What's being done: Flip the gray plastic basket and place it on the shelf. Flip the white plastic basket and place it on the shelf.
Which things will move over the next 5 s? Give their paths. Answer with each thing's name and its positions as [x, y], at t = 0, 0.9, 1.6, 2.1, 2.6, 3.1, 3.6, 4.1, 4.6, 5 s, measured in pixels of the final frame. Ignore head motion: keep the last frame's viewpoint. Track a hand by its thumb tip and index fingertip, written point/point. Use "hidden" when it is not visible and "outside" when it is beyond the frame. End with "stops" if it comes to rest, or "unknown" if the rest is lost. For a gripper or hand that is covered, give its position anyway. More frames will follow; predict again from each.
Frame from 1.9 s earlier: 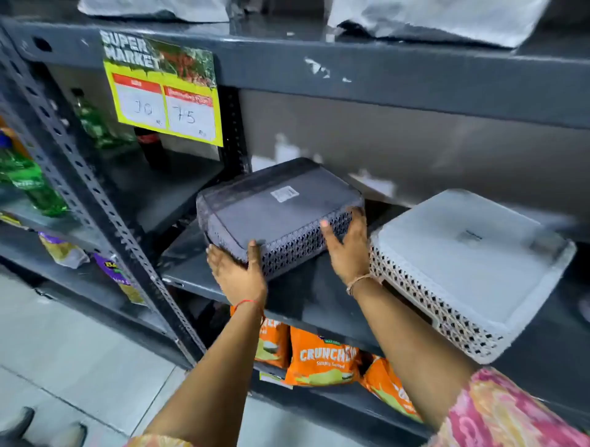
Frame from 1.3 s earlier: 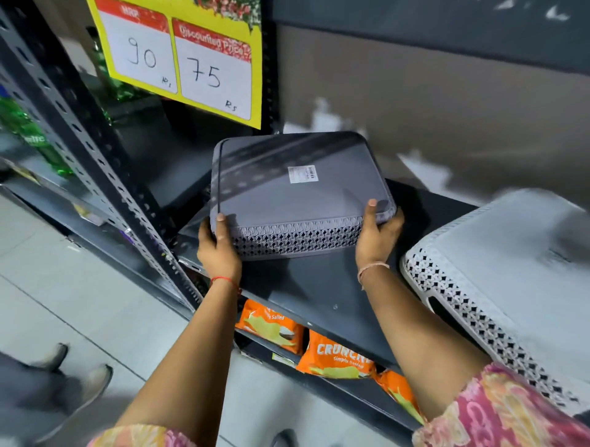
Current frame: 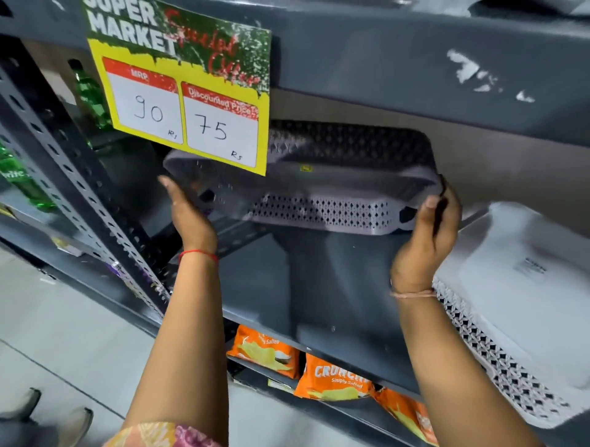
gray perforated plastic basket: [304, 180] [300, 231] [295, 228] stops
white perforated plastic basket: [521, 304] [521, 304] [521, 304] [503, 299] [534, 292] outside [546, 282] [512, 296] [501, 292] [501, 292]
left hand: [161, 175]/[188, 162] [187, 165]/[233, 173] [366, 230]/[335, 199] [536, 370]/[461, 337] [519, 344]/[456, 304] [432, 231]/[504, 258] [421, 230]/[443, 230] [425, 218]/[432, 221] outside outside
right hand: [428, 198]/[433, 184] [411, 208]/[372, 207] [440, 262]/[447, 237] outside outside outside outside outside outside outside

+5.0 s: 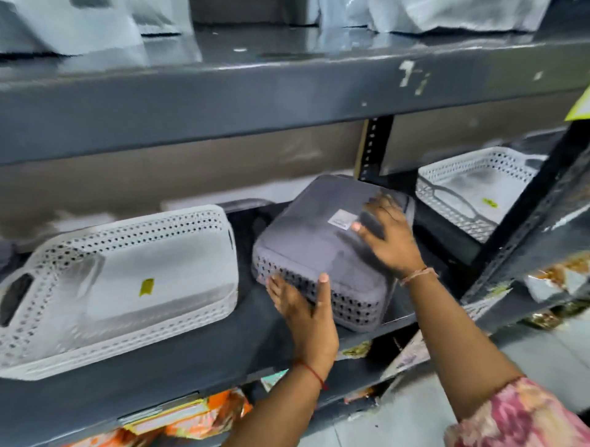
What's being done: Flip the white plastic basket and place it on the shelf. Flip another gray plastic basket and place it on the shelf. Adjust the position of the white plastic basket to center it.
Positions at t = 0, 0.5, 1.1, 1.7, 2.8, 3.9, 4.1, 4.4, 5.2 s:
gray perforated plastic basket: [6, 258] [6, 258] [6, 258] [6, 258] [6, 258] [6, 258] [6, 258] [6, 258] outside
white perforated plastic basket: [124, 290] [124, 290] [124, 290] [124, 290] [124, 290] [124, 290] [124, 290] [140, 283] [134, 283]
gray perforated plastic basket: [334, 247] [320, 248] [350, 247] [338, 204] [324, 240] [345, 234] [345, 234] [345, 234] [337, 238]
left hand: [321, 275]/[274, 268] [288, 274]/[261, 252] [254, 241]/[273, 242] [218, 240]/[251, 231] [246, 215]/[237, 215] [146, 270]/[113, 249] [95, 281]/[54, 259] [7, 315]/outside [1, 341]/outside
right hand: [354, 226]/[363, 204] [399, 220]/[415, 215] [456, 221]/[451, 208] [444, 205]/[448, 194] [391, 186]/[386, 199] [220, 252]/[236, 219] [221, 257]/[239, 227] [233, 258]/[240, 235] [236, 281]/[244, 280]

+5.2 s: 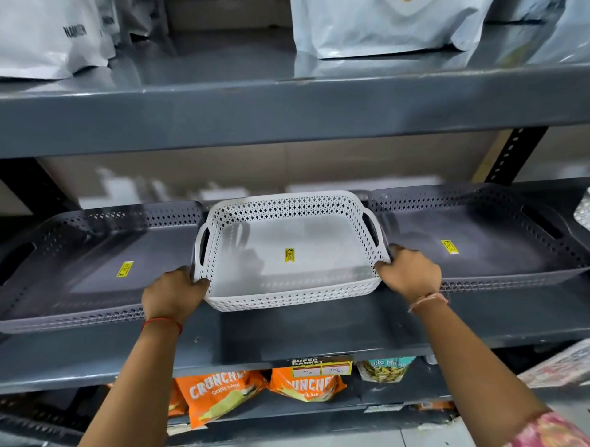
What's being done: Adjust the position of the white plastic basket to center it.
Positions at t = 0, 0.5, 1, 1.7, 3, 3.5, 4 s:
gray perforated plastic basket: [100, 267] [107, 256] [100, 262] [84, 295] [80, 296] stops
white perforated plastic basket: [290, 251] [289, 240] [290, 253] [297, 281] [297, 281] stops
gray perforated plastic basket: [475, 240] [461, 228] [472, 239] [498, 264] [500, 268] stops
left hand: [199, 278]/[190, 281] [204, 261]/[192, 263] [201, 278]/[193, 279] [199, 313]/[188, 320] [197, 312]/[182, 326] [196, 311]/[181, 338] [191, 309]/[180, 338]
right hand: [381, 264]/[387, 264] [375, 250]/[381, 253] [378, 267]/[386, 257] [394, 291]/[396, 281] [390, 291]/[400, 290] [388, 294]/[403, 292] [391, 308]/[400, 289]

